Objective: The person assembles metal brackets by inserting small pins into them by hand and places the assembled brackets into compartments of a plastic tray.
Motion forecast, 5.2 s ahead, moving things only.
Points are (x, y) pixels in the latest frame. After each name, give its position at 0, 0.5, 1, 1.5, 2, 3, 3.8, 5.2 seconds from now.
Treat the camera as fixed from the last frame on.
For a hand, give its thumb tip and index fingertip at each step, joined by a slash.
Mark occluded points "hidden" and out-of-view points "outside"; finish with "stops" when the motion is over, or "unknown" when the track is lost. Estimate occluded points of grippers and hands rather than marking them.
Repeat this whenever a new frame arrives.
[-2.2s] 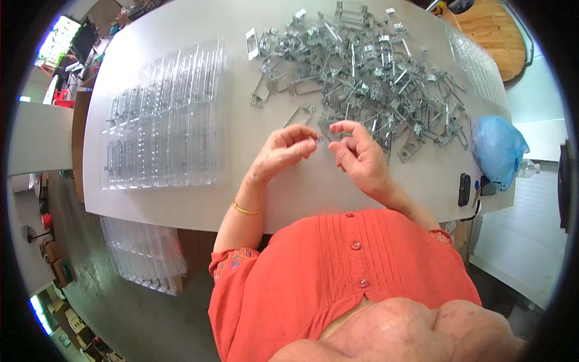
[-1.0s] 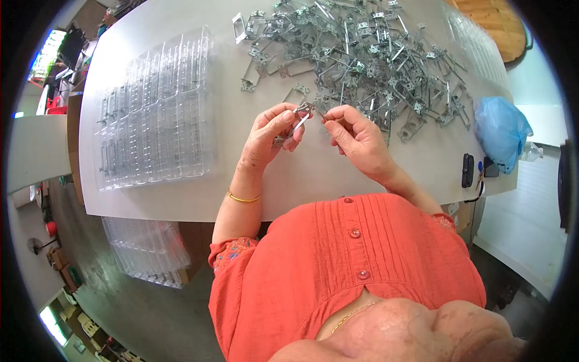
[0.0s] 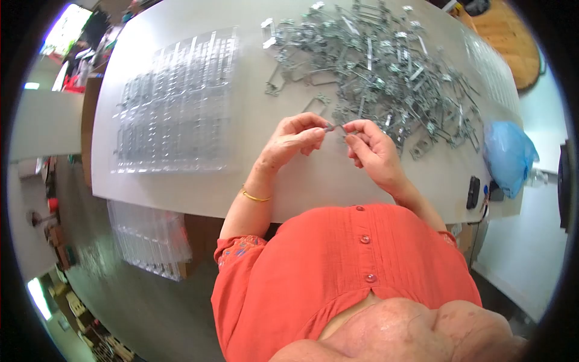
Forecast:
rectangular metal bracket: (318, 131) (332, 145) (339, 159) (319, 136) (328, 136) (318, 125) (329, 148) (332, 137)
small dark metal pin: (341, 127) (347, 138) (355, 130) (341, 130) (343, 133) (347, 143) hidden (347, 127)
left hand: (322, 131)/(328, 129) (331, 148)/(335, 142) (334, 164)/(339, 157) (320, 124)/(330, 129) (331, 139)/(334, 133) (307, 129)/(324, 109) (317, 127)/(335, 137) (338, 142)/(334, 144)
right hand: (349, 139)/(345, 132) (353, 132)/(344, 138) (355, 134)/(356, 139) (346, 141)/(341, 138) (347, 136)/(344, 141) (351, 147)/(345, 149) (356, 153)/(358, 148) (353, 131)/(349, 129)

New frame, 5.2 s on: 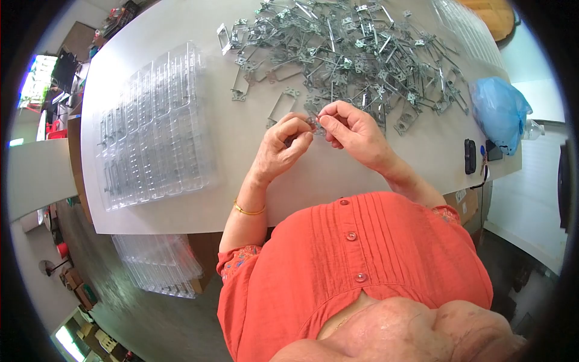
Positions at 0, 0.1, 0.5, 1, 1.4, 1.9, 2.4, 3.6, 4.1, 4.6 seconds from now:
rectangular metal bracket: (304, 131) (306, 130) (311, 140) (296, 120) (297, 122) (307, 126) (316, 146) (304, 128) (307, 137) (314, 124)
small dark metal pin: (318, 118) (318, 117) (318, 116) (318, 114) (318, 116) (319, 116) hidden hidden (329, 127) (330, 151)
left hand: (312, 135)/(308, 138) (314, 137)/(309, 138) (321, 148)/(316, 150) (286, 116)/(292, 129) (292, 120)/(299, 132) (306, 133)/(303, 144) (322, 154)/(312, 161) (305, 133)/(303, 138) (312, 144)/(312, 140) (306, 126)/(301, 123)
right hand: (323, 121)/(320, 120) (324, 121)/(323, 121) (328, 115)/(330, 116) (326, 123)/(325, 126) (326, 125)/(325, 126) (327, 119)/(320, 123) (335, 108)/(333, 115) (333, 125)/(330, 130) (336, 131)/(331, 130) (335, 154)/(337, 149)

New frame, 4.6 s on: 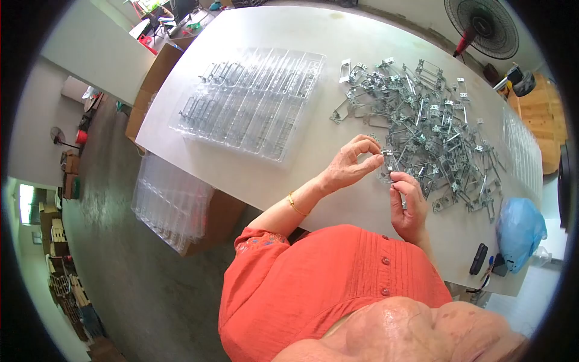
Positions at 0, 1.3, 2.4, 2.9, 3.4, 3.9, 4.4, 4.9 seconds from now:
rectangular metal bracket: (388, 162) (204, 103) (200, 108) hidden hidden hidden hidden hidden
rectangular metal bracket: (369, 138) (369, 138) (369, 138) (369, 138) (369, 138) (365, 144) (355, 127) (361, 140)
small dark metal pin: (391, 185) (360, 195) (361, 194) (364, 196) (365, 197) stops
left hand: (382, 161)/(377, 159) (207, 110)/(199, 115) (217, 118)/(208, 121) (223, 105)/(216, 108) (364, 157)/(363, 145) (363, 153)/(360, 149) (362, 132)/(358, 135) (359, 131)/(361, 135)
right hand: (392, 189)/(396, 185) (364, 202)/(365, 198) (365, 201)/(367, 197) (366, 201)/(368, 197) (367, 203)/(369, 199) (368, 204)/(369, 200) (369, 208)/(371, 204) (368, 207)/(371, 205)

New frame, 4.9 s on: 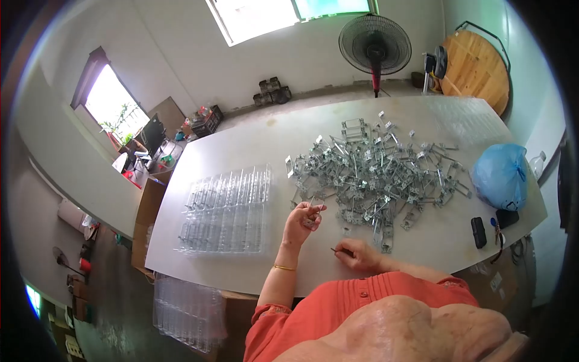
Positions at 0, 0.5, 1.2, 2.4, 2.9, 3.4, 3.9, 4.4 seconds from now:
rectangular metal bracket: (313, 212) (316, 216) (327, 207) (330, 216) (338, 220) (338, 220) (328, 218) (333, 216)
small dark metal pin: (336, 251) (337, 250) (337, 247) (338, 203) (340, 211) stops
left hand: (307, 206)/(310, 208) (309, 207)/(313, 215) (319, 196)/(322, 203) (327, 212)/(334, 202) (335, 219)/(338, 211) (334, 218)/(337, 212) (324, 208)/(329, 206) (328, 214)/(330, 210)
right hand: (339, 256)/(340, 253) (341, 254)/(342, 251) (340, 253)/(342, 251) (342, 209)/(341, 203) (343, 208)/(342, 210) (354, 197)/(355, 203) (346, 210)/(345, 212) (346, 210)/(347, 211)

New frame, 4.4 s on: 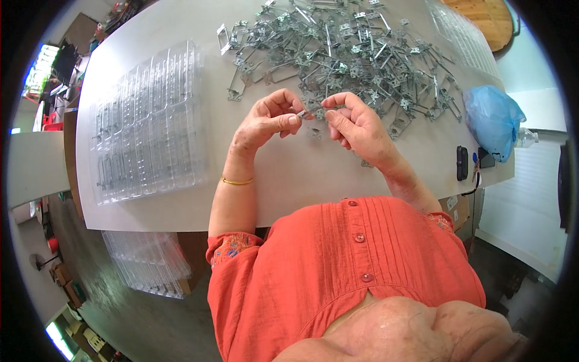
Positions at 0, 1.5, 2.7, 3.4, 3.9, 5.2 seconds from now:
left hand: (297, 118)/(297, 109) (300, 114)/(298, 111) (304, 117)/(302, 114) (297, 123)/(310, 89) (287, 101)/(301, 97) (307, 116)/(306, 116)
right hand: (328, 114)/(325, 111) (326, 117)/(323, 122) (327, 125)/(326, 121) (334, 109)/(328, 111) (330, 115)/(326, 118) (327, 110)/(323, 104)

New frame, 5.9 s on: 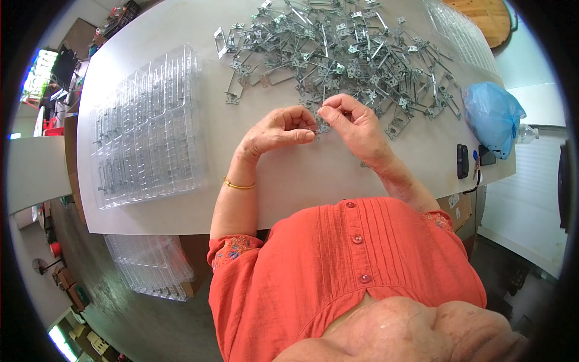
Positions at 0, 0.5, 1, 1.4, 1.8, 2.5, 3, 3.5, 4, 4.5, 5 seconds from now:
rectangular metal bracket: (312, 129) (290, 118) (292, 120) (305, 119) (309, 133) (304, 116) (306, 122) (306, 122) (315, 128) (318, 126) (327, 109)
small dark metal pin: (317, 108) (317, 108) (317, 109) (318, 108) (316, 111) (313, 116) (317, 121) (317, 124) (333, 111) (326, 114) (346, 107)
left hand: (314, 136)/(315, 128) (290, 106)/(303, 112) (293, 109)/(304, 113) (304, 120)/(302, 122) (308, 135)/(308, 131) (300, 115)/(302, 116) (303, 121)/(306, 117) (303, 122)/(305, 117) (309, 133)/(313, 123) (312, 137)/(316, 118) (308, 111)/(308, 91)
right hand: (325, 110)/(322, 113) (323, 113)/(319, 116) (324, 114)/(321, 116) (327, 109)/(321, 114) (328, 106)/(327, 113) (319, 119)/(317, 124) (322, 122)/(318, 128) (322, 127)/(320, 132) (335, 113)/(332, 114) (331, 118)/(327, 117) (348, 118)/(348, 114)

